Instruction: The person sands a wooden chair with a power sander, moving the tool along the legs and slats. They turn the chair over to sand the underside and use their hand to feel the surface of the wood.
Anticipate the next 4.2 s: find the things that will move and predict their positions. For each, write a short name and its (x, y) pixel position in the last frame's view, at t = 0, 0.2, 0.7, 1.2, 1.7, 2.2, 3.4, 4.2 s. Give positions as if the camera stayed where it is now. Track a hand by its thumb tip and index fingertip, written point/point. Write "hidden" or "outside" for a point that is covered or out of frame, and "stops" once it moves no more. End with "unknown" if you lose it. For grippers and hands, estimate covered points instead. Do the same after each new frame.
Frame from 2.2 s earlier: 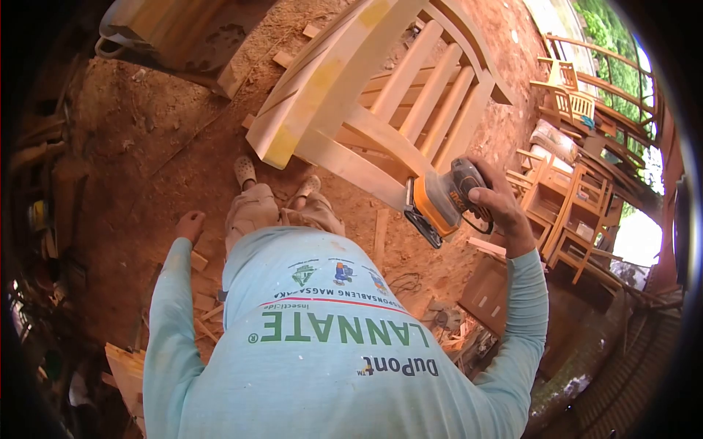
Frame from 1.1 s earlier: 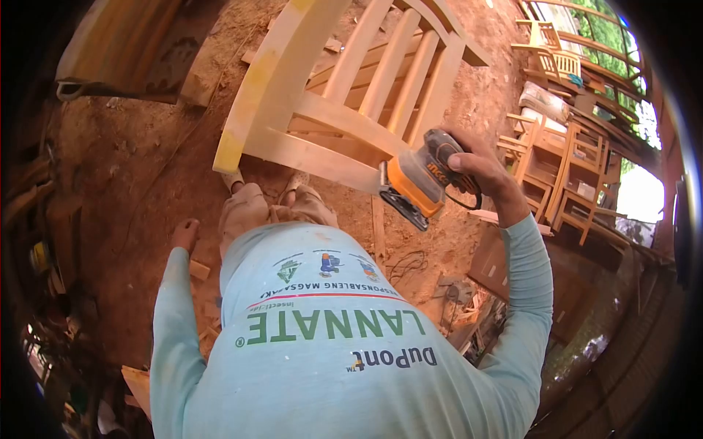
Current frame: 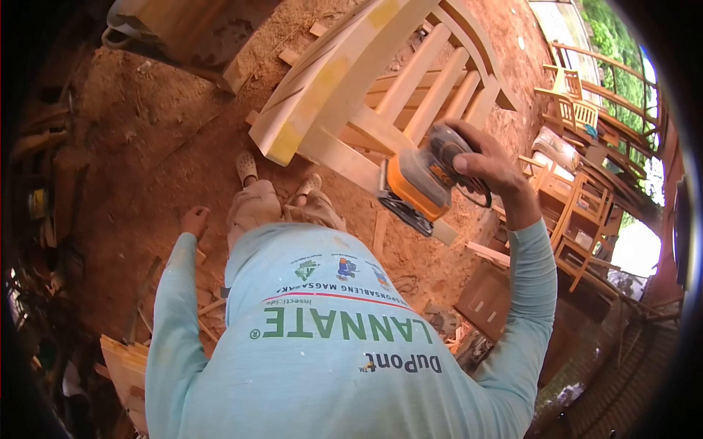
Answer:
orange and grey power sander: (423, 179) (390, 147) (447, 190) (485, 228) (471, 216) (489, 229) (471, 212) (454, 204)
left hand: (207, 209)/(207, 210) (206, 207)/(206, 207) (207, 205)/(208, 207) (219, 200)/(219, 201) (217, 210)/(217, 212) (228, 208)/(228, 210) (326, 239)/(314, 240) (410, 219)/(397, 184)
right hand: (456, 162)/(434, 134) (414, 113)/(396, 100) (474, 166)/(448, 155) (509, 221)/(492, 197) (492, 204)/(472, 183) (504, 218)/(490, 203) (493, 203)/(476, 191) (469, 186)/(447, 182)

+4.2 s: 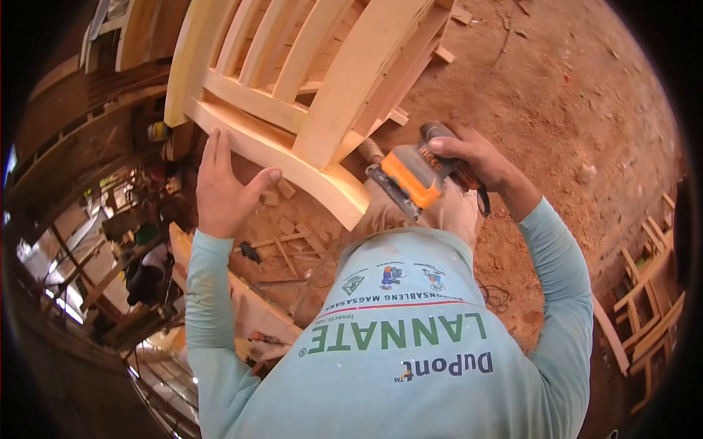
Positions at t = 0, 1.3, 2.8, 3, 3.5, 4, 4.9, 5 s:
orange and grey power sander: (413, 172) (374, 160) (372, 159) (372, 158) (389, 174) (385, 173) (378, 176) (386, 175)
right hand: (434, 142)/(426, 139) (377, 133)/(382, 120) (373, 131)/(383, 123) (372, 131)/(382, 124) (389, 146)/(393, 128) (390, 152)/(400, 139) stops

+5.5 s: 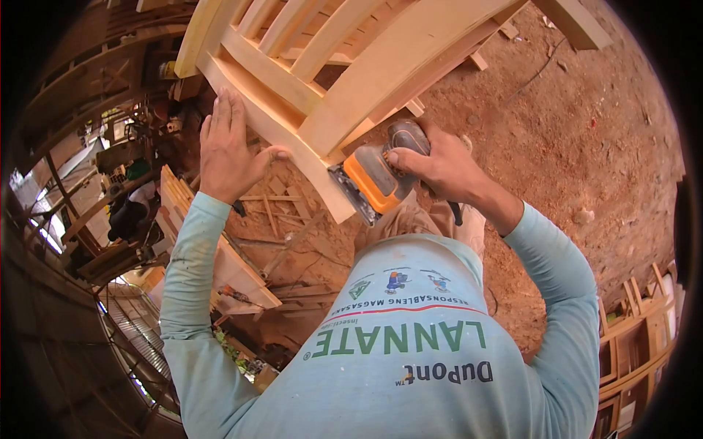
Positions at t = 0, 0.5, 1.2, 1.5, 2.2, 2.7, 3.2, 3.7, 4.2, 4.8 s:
orange and grey power sander: (380, 171) (383, 182) (367, 182) (420, 197) (289, 166) (272, 161) (277, 166) (287, 176) (298, 150) (315, 128)
right hand: (393, 158)/(408, 139) (393, 168)/(407, 140) (360, 164)/(407, 138) (417, 201)/(446, 135) (293, 174)/(273, 118) (280, 165)/(247, 125) (286, 170)/(250, 128) (297, 182)/(264, 141) (302, 152)/(278, 103) (314, 131)/(301, 76)

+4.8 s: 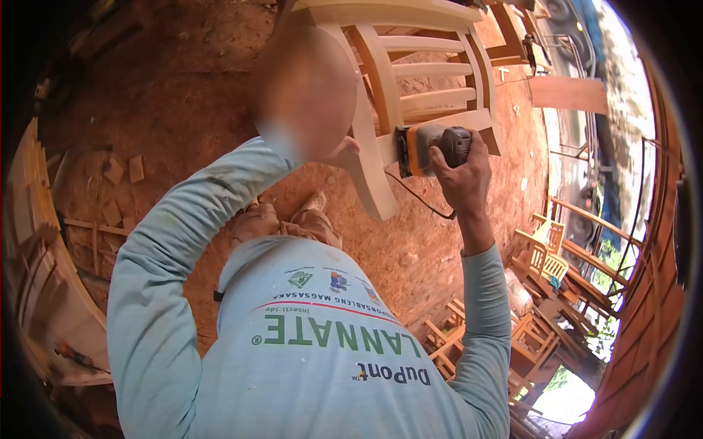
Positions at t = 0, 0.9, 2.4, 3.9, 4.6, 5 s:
orange and grey power sander: (433, 149) (432, 150) (457, 139) (481, 130) (491, 133) (495, 131)
left hand: (354, 141)/(353, 70) (355, 142)/(354, 71) (355, 142)/(355, 70) (351, 145)/(360, 69) (354, 115)/(365, 60) (339, 103)/(367, 53)
right hand: (432, 150)/(463, 128) (434, 153)/(466, 130) (462, 139)/(484, 121) (489, 129)/(505, 119) (499, 138)/(511, 122) (504, 135)/(516, 122)

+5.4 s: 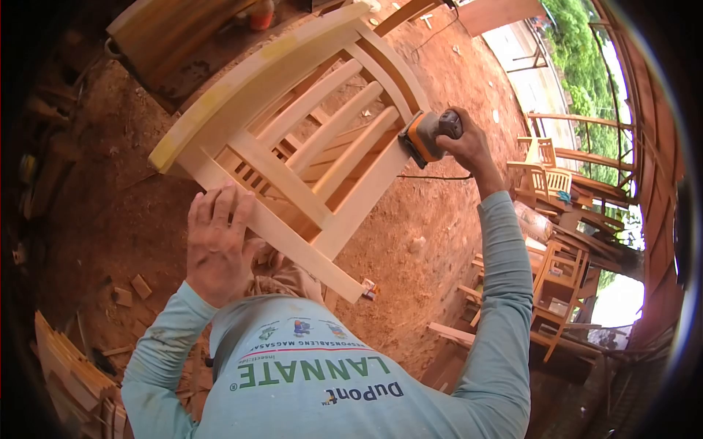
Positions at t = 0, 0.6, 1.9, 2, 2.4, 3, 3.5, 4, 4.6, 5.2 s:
orange and grey power sander: (429, 135) (471, 157) (451, 136) (445, 128) (449, 132) (443, 124) (442, 124) (475, 160) (437, 174) (436, 159)
right hand: (441, 138)/(449, 112) (480, 156)/(488, 133) (460, 132)/(466, 109) (454, 126)/(462, 104) (458, 128)/(463, 105) (454, 122)/(461, 102) (453, 119)/(460, 99) (481, 157)/(491, 139) (424, 174)/(443, 192) (412, 151)/(439, 173)

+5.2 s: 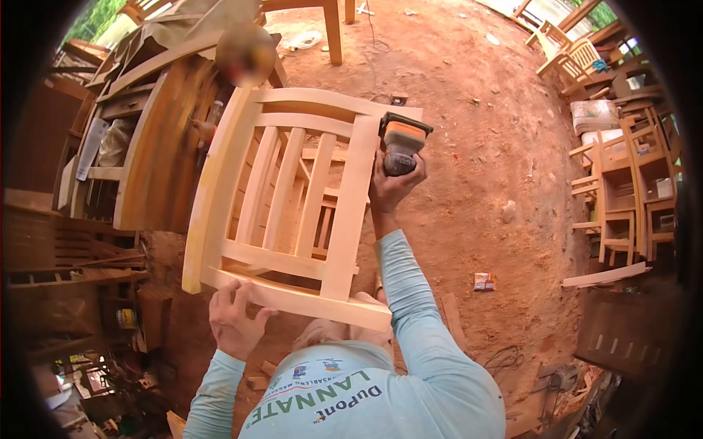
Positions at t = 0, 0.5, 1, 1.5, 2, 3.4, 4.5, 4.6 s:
orange and grey power sander: (403, 143) (414, 148) (423, 148) (426, 140) (402, 131) (405, 160) (415, 154) (421, 155)
right hand: (377, 154)/(416, 153) (390, 156)/(427, 160) (398, 158)/(435, 160) (404, 148)/(446, 149) (375, 143)/(414, 128) (417, 176)/(409, 158) (432, 170)/(418, 153) (439, 169)/(426, 155)

